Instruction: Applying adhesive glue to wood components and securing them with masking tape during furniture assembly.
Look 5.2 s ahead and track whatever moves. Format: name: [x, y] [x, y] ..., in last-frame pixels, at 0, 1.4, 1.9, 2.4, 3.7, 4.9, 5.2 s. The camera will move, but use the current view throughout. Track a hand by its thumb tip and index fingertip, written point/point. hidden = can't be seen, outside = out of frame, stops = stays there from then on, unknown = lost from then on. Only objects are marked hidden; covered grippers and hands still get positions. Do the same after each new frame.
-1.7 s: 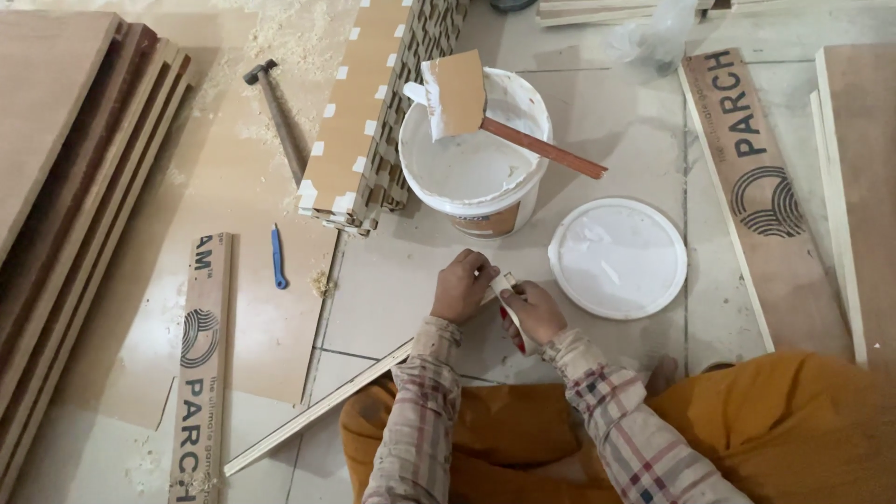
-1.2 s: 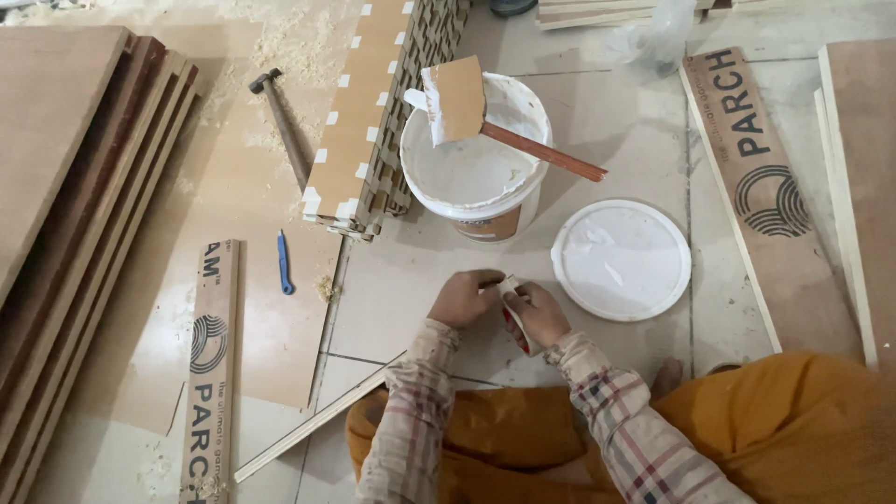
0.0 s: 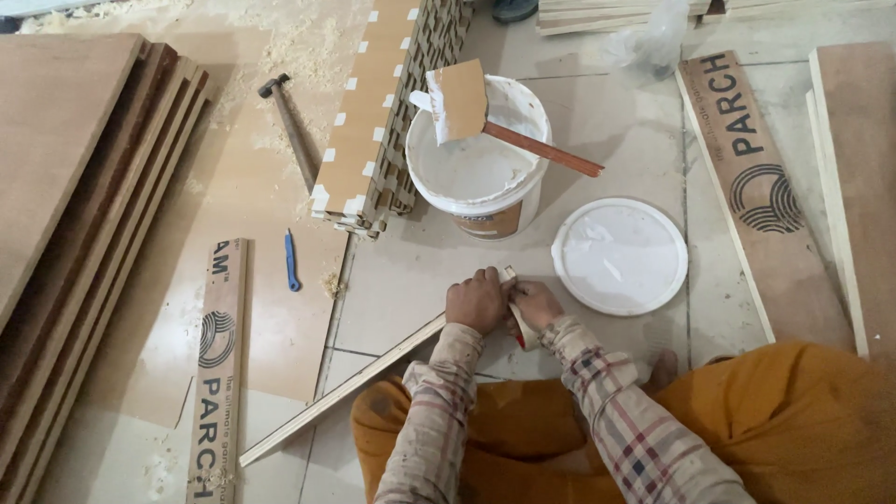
long laminated plywood strip: [378, 367] [386, 366] [384, 361] [387, 361] [416, 338] [433, 314] [432, 313]
masking tape roll with red core: [519, 325] [495, 332] [490, 325] [495, 335] [494, 322] [504, 317] [488, 306]
left hand: [510, 281]/[491, 283] [478, 282]/[471, 286] [474, 307]/[474, 287] [483, 293]/[468, 294] [473, 280]/[471, 278] [500, 263]/[484, 246] [478, 288]/[474, 281]
right hand: [508, 293]/[500, 302] [484, 302]/[490, 302] [490, 298]/[487, 291] [488, 299]/[482, 312] [479, 296]/[488, 298] [498, 301]/[496, 282] [487, 300]/[484, 267]

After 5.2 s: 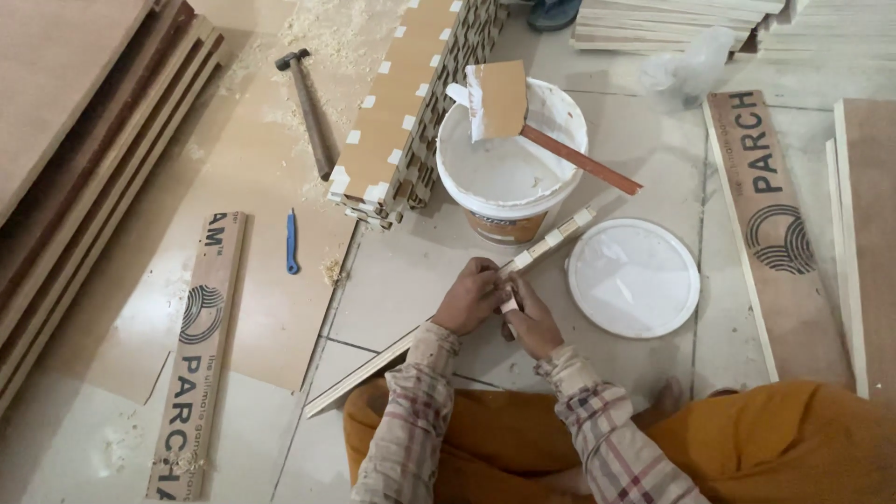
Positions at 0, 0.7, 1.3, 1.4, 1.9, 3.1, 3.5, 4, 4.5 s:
long laminated plywood strip: [452, 312] [461, 298] [455, 299] [457, 300] [483, 283] [487, 283] [486, 281] [517, 265] [517, 271]
masking tape roll with red core: [510, 312] [503, 310] [499, 317] [506, 325] [511, 308] [499, 318] [495, 326] [531, 316] [509, 310]
left hand: [506, 293]/[502, 285] [495, 272]/[493, 268] [500, 275]/[484, 273] [504, 274]/[485, 271] [509, 281]/[503, 277] [484, 296]/[491, 272] [498, 281]/[484, 277] [522, 271]/[510, 260] [496, 276]/[488, 276]
right hand: [510, 306]/[509, 272] [502, 284]/[501, 275] [501, 291]/[497, 292] [516, 298]/[511, 291] [507, 303]/[507, 266] [499, 288]/[498, 287] [496, 289]/[491, 295] [531, 297]/[528, 286] [504, 294]/[517, 275]

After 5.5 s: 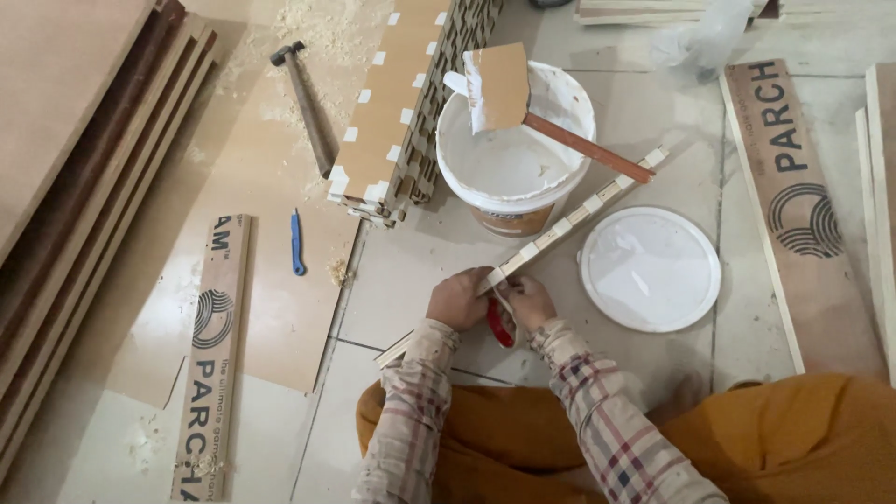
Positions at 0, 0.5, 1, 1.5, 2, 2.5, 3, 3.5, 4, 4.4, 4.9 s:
long laminated plywood strip: [524, 256] [517, 260] [516, 262] [516, 263] [533, 247] [554, 243] [561, 249] [562, 248] [565, 249] [560, 237] [566, 240]
masking tape roll with red core: [503, 319] [501, 333] [472, 335] [478, 340] [491, 326] [510, 332] [518, 337] [527, 334] [527, 334] [495, 335] [498, 349]
left hand: [488, 295]/[494, 270] [491, 289]/[481, 280] [465, 315]/[461, 311] [461, 288]/[456, 289] [466, 309]/[473, 285] [506, 295]/[491, 291] [517, 295]/[498, 296] [521, 293]/[501, 294] [515, 304]/[502, 285] [489, 312]/[485, 304] [476, 304]/[471, 298]
right hand: [500, 278]/[500, 284] [504, 306]/[503, 304] [467, 329]/[467, 304] [466, 307]/[472, 310] [482, 298]/[484, 296] [508, 292]/[502, 297] [523, 300]/[521, 296] [525, 296]/[523, 292] [526, 318]/[524, 306] [492, 333]/[488, 303] [485, 320]/[491, 318]

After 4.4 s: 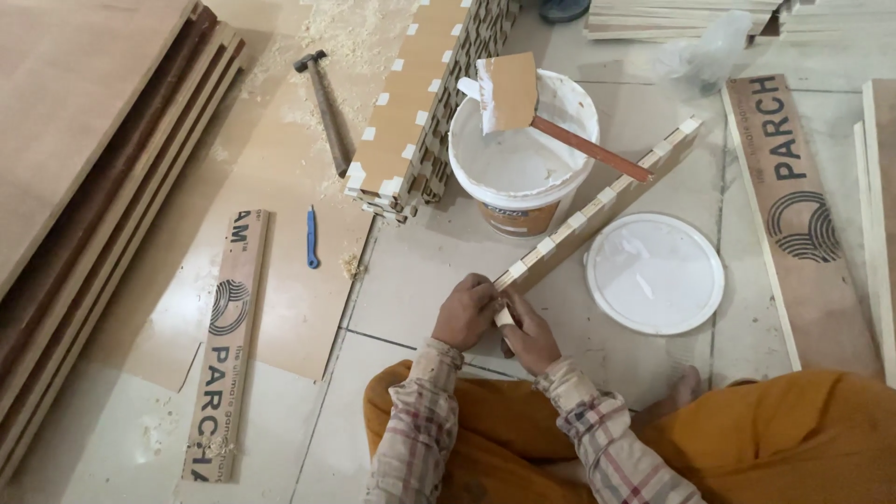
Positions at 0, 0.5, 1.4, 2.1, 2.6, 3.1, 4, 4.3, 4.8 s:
long laminated plywood strip: [571, 232] [577, 238] [585, 234] [580, 220] [582, 226] [588, 228] [591, 224] [591, 225] [595, 231]
masking tape roll with red core: [505, 328] [508, 342] [513, 353] [473, 346] [476, 353] [479, 358] [478, 360] [480, 365] [554, 333]
left hand: [501, 302]/[497, 295] [488, 299]/[482, 294] [506, 307]/[490, 307] [476, 344]/[463, 317] [460, 304]/[454, 306] [459, 306]/[455, 304] [476, 325]/[472, 307] [474, 320]/[462, 314] [494, 333]/[477, 325]
right hand: [503, 325]/[499, 296] [497, 313]/[502, 313] [509, 316]/[505, 317] [473, 354]/[471, 310] [467, 327]/[475, 325] [469, 328]/[474, 321] [474, 319]/[472, 328] [477, 323]/[475, 329] [566, 313]/[565, 307]

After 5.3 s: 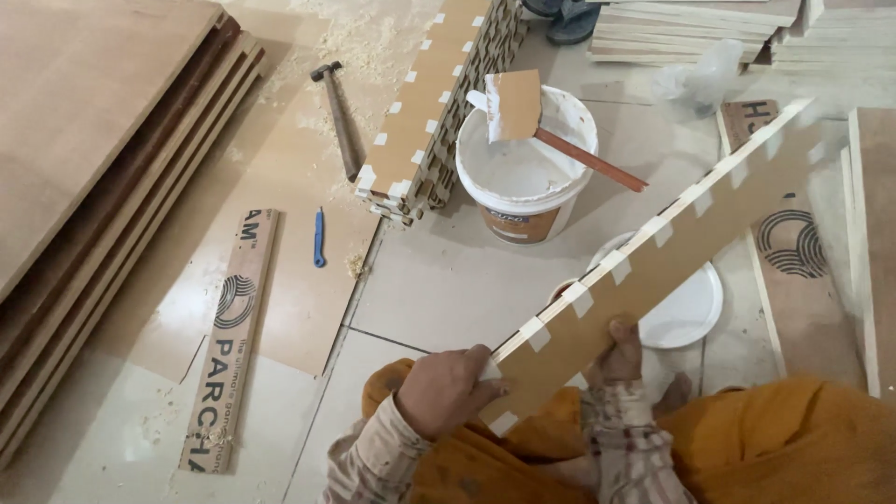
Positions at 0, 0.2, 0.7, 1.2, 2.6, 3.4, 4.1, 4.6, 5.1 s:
long laminated plywood strip: [647, 262] [704, 249] [402, 358] [427, 335] [422, 331] [421, 336] [418, 334] [419, 337] [437, 329]
masking tape roll with red core: [567, 298] [609, 265] [476, 285] [460, 280] [552, 309] [549, 311] [546, 314] [561, 314] [529, 299]
left hand: [506, 387]/[478, 372] [502, 389]/[494, 359] [422, 356]/[413, 320] [416, 347]/[411, 339] [542, 254]/[533, 254] [538, 283]/[547, 264] [546, 273]/[533, 269] [551, 262]/[531, 254] [528, 280]/[521, 273]
right hand: [616, 322]/[602, 289] [642, 328]/[648, 315] [465, 338]/[466, 330] [461, 323]/[454, 319] [549, 277]/[550, 282] [549, 280]/[549, 276] [546, 275]/[540, 281] [562, 297]/[554, 291] [528, 298]/[520, 261]

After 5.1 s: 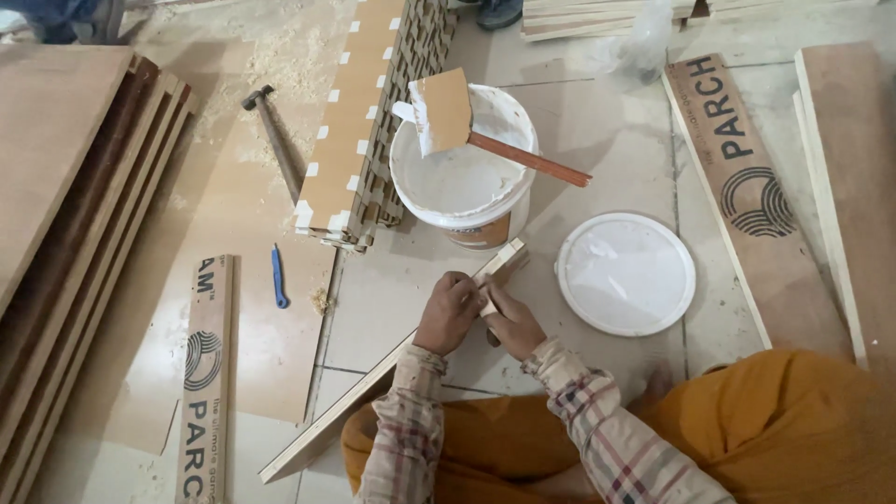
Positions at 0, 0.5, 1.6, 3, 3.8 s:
long laminated plywood strip: [396, 364] [392, 358] [397, 355] [414, 337] [424, 328]
left hand: [483, 300]/[475, 293] [473, 269]/[466, 271] [488, 280]/[470, 281] [478, 293]/[473, 287] [474, 300]/[476, 278]
right hand: [488, 316]/[477, 277] [481, 286]/[489, 288] [488, 289]/[486, 286] [485, 318]/[475, 282] [486, 295]/[488, 296]

